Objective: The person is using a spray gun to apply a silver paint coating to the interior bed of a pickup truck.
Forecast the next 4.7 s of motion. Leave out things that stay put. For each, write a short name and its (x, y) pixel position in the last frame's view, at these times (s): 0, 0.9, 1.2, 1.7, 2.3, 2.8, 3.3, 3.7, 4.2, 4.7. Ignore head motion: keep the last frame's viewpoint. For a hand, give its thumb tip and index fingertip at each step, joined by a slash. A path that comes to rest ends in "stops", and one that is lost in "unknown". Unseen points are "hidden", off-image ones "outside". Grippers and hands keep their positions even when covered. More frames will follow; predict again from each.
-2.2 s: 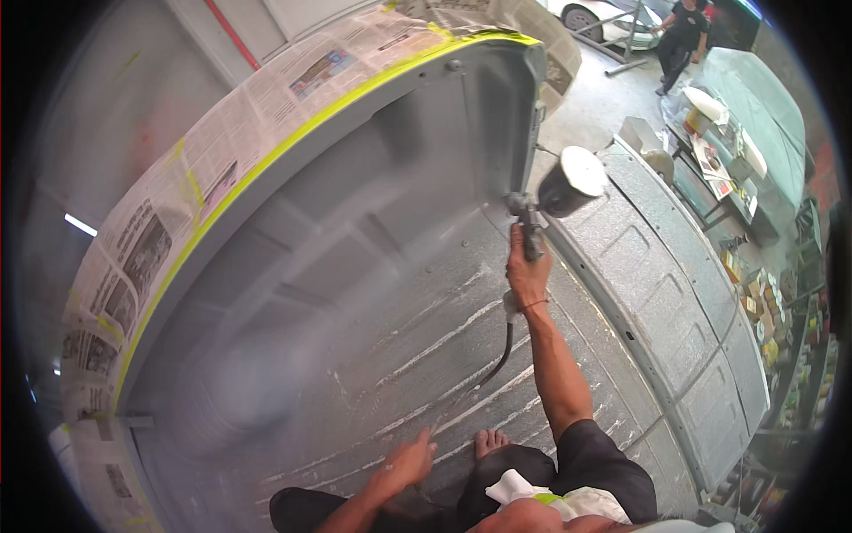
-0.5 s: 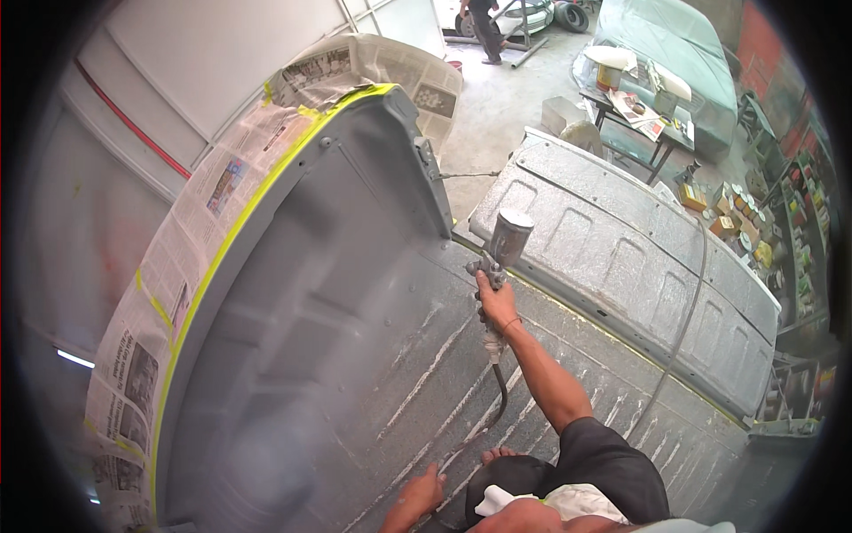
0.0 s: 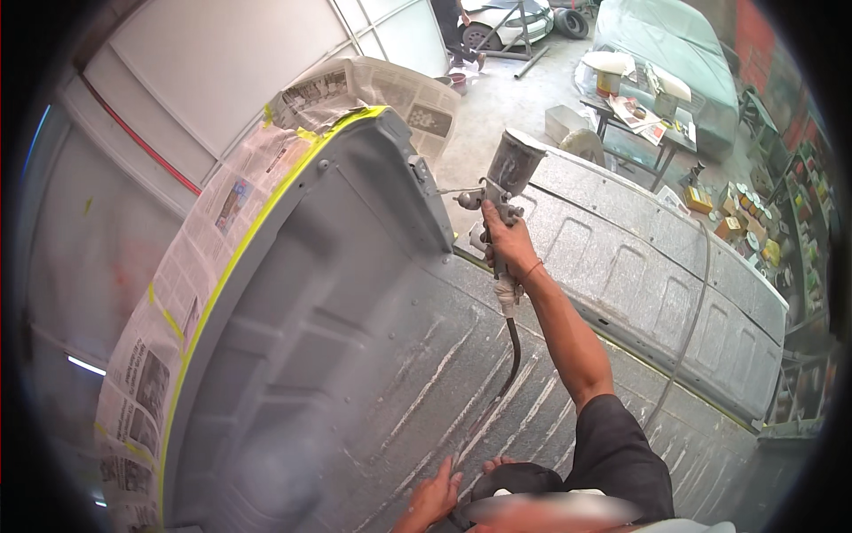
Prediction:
metal spray gun with paint cup: (499, 195) (505, 238) (499, 218) (476, 132) (402, 168) (429, 250) (446, 228) (447, 259) (327, 414) (338, 406)
black air hose: (503, 392) (486, 397) (490, 396) (482, 383) (493, 408) (507, 429) (501, 415) (501, 417) (434, 472) (421, 504)
left hand: (460, 478)/(447, 459) (446, 479)/(431, 462) (448, 478)/(434, 460) (456, 477)/(441, 454) (465, 485)/(451, 460) (466, 500)/(456, 479) (467, 496)/(459, 475) (466, 493)/(465, 483) (441, 509)/(457, 515) outside/(441, 522)
right hand: (485, 205)/(487, 229) (490, 240)/(489, 259) (485, 221)/(485, 241) (461, 146)/(465, 179) (418, 222)/(436, 212) (445, 290)/(461, 278) (448, 265)/(470, 263) (440, 287)/(452, 295) (346, 441)/(356, 436) (345, 430)/(363, 437)

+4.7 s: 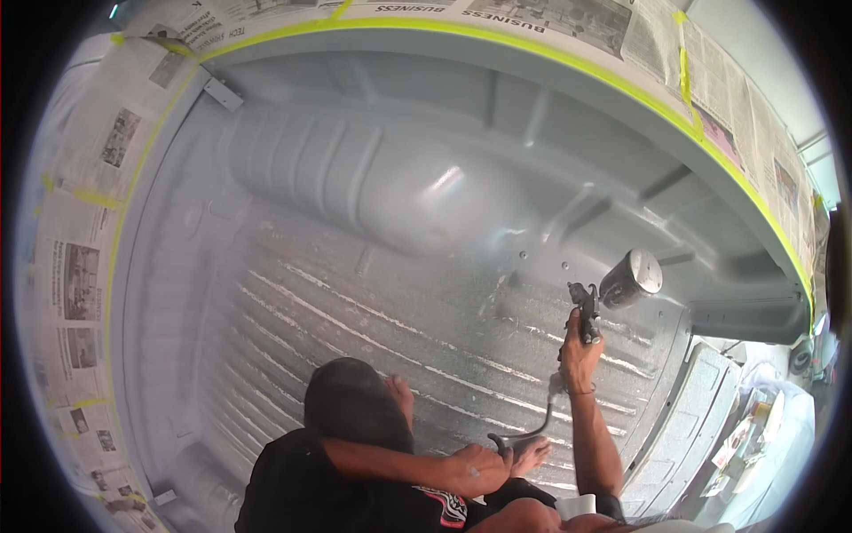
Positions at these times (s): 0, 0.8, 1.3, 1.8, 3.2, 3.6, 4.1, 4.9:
metal spray gun with paint cup: (600, 298) (558, 305) (489, 296) (512, 266) (405, 294) (412, 297) (434, 299) (247, 224)
black air hose: (530, 434) (481, 423) (481, 424) (485, 408) (418, 422) (416, 439) (381, 419) (276, 378)
left hand: (491, 472)/(499, 448) (468, 478)/(463, 474) (472, 485)/(461, 481) (474, 479)/(469, 474) (469, 467)/(460, 466) (403, 493)/(386, 490) (346, 481)/(349, 471) (332, 472)/(335, 461)
right hand: (574, 313)/(564, 330) (528, 320)/(529, 324) (475, 331)/(475, 332) (491, 302)/(498, 305) (395, 326)/(402, 321) (397, 329)/(406, 326) (414, 322)/(427, 325) (247, 247)/(262, 245)

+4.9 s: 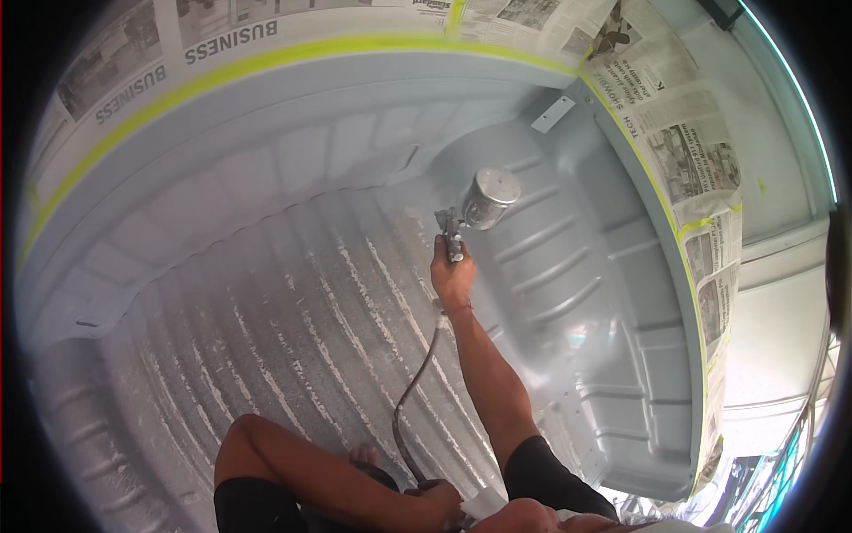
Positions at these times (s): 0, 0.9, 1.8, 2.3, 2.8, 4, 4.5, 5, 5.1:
metal spray gun with paint cup: (463, 223) (544, 385) (590, 404) (526, 285) (482, 254) (325, 239) (499, 209) (483, 176) (519, 174)
black air hose: (398, 405) (439, 461) (453, 449) (423, 428) (395, 409) (388, 420) (402, 369) (428, 364) (438, 332)
left hand: (433, 525)/(427, 512) outside/(434, 526) (435, 528)/(439, 515) (461, 522)/(460, 517) (444, 513)/(441, 501) (386, 475)/(376, 476) (387, 455)/(381, 452) (405, 440)/(400, 428) (410, 436)/(408, 420)
right hand: (442, 241)/(448, 251) (519, 390)/(517, 393) (570, 395)/(552, 405) (509, 299)/(496, 307) (452, 261)/(441, 268) (323, 279)/(320, 269) (465, 209)/(456, 220) (464, 191)/(459, 198) (497, 180)/(489, 189)

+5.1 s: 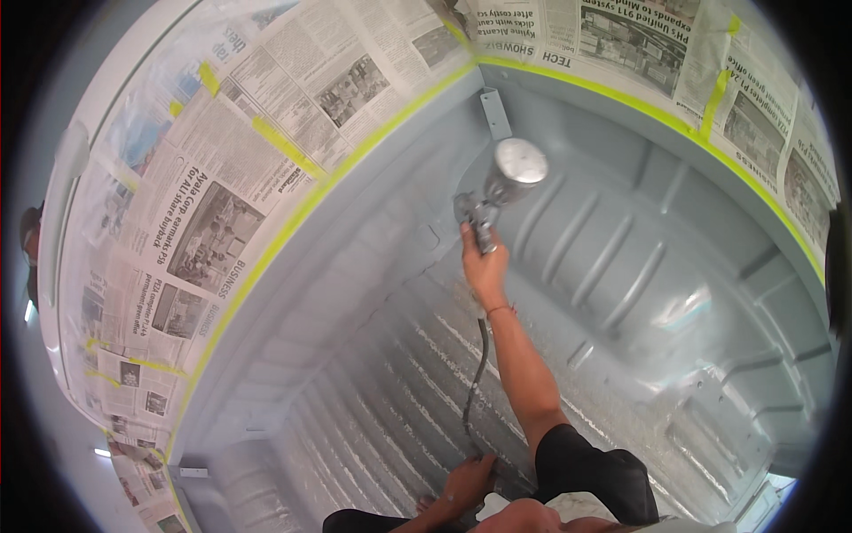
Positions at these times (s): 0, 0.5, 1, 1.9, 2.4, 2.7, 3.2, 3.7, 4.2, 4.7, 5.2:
metal spray gun with paint cup: (489, 205) (454, 242) (461, 198) (458, 162) (422, 270) (323, 379) (468, 276) (342, 382) (231, 457) (206, 469) (232, 452)
black air hose: (474, 384) (466, 408) (478, 393) (484, 381) (459, 422) (461, 469) (472, 434) (370, 502) (326, 529) (303, 529) outside
left hand: (491, 475)/(490, 461) (486, 486)/(484, 477) (496, 480)/(494, 472) (506, 471)/(501, 461) (492, 494)/(489, 490) (489, 501)/(485, 501) (487, 496)/(482, 497) outside outside outside outside
right hand: (464, 229)/(472, 237) (439, 275)/(442, 278) (441, 234)/(445, 236) (446, 191)/(453, 210) (403, 311)/(410, 310) (339, 407)/(348, 390) (444, 297)/(456, 302) (340, 410)/(352, 406) (239, 474)/(246, 464) (220, 487)/(227, 475) (244, 471)/(251, 464)

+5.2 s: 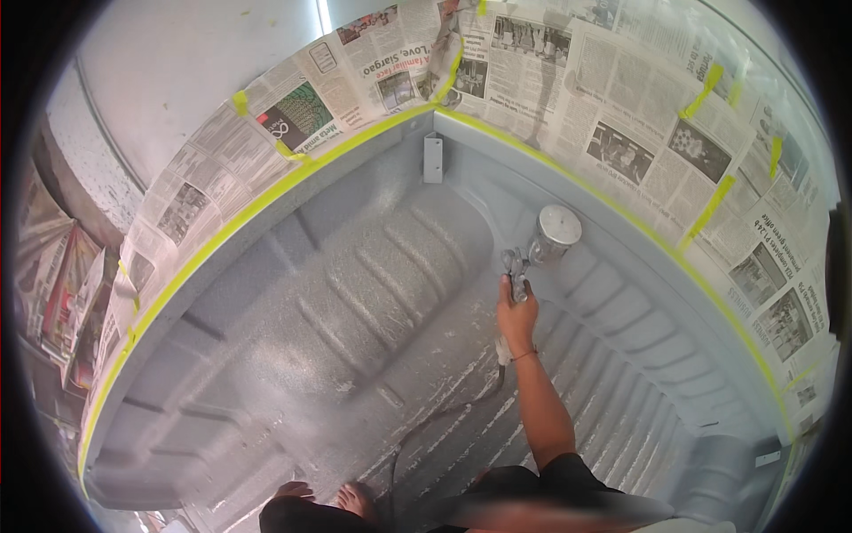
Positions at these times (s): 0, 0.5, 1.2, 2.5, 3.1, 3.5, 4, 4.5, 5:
metal spray gun with paint cup: (528, 260) (522, 236) (523, 223) (463, 185) (464, 140) (450, 154) (265, 288) (442, 189) (367, 268)
black air hose: (434, 417) (432, 418) (435, 413) (448, 413) (436, 400) (422, 412) (351, 465) (387, 412) (393, 442)
left hand: (344, 491)/(337, 484) (360, 491)/(348, 485) (362, 491)/(345, 483) (328, 505)/(321, 498) (327, 531)/(279, 509) (335, 531)/(266, 511) outside/(282, 520) outside/(266, 522) outside
right hand: (503, 280)/(509, 286) (495, 257)/(502, 257) (496, 239)/(500, 243) (436, 213)/(443, 230) (443, 156)/(443, 181) (437, 177)/(440, 195) (274, 328)/(286, 338) (417, 207)/(407, 226) (354, 297)/(344, 313)

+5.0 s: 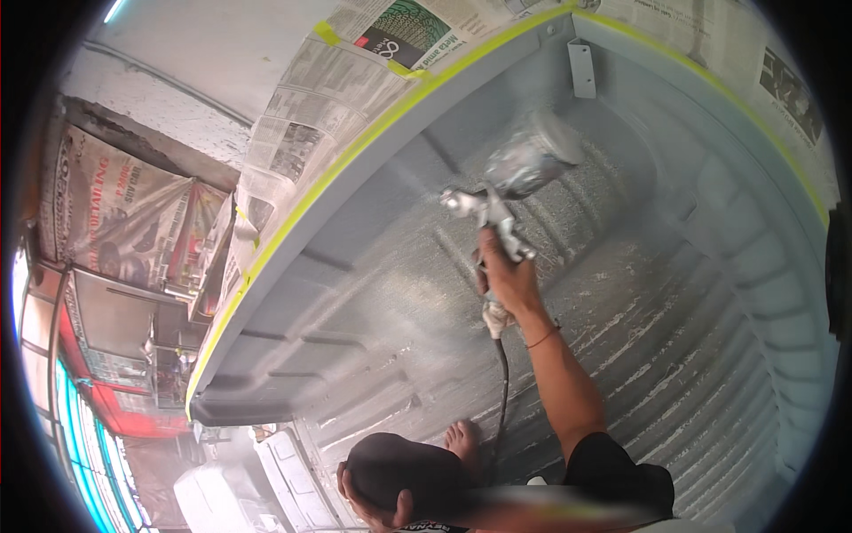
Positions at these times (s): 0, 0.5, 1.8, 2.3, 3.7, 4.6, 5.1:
metal spray gun with paint cup: (501, 199) (451, 215) (567, 153) (573, 162) (631, 158) (587, 152) (427, 258)
black air hose: (505, 406) (526, 422) (560, 389) (559, 399) (544, 371) (582, 388) (541, 439)
left hand: (395, 487)/(342, 477) (391, 491)/(340, 484) (478, 435)/(458, 422) (422, 466)/(396, 458) (465, 434)/(459, 426) (409, 478)/(383, 470) (401, 507)/(349, 493)
right hand: (484, 233)/(474, 251) (446, 255)/(450, 260) (543, 183)/(547, 198) (553, 193)/(565, 202) (602, 167)/(602, 172) (570, 180)/(573, 192) (429, 285)/(448, 289)

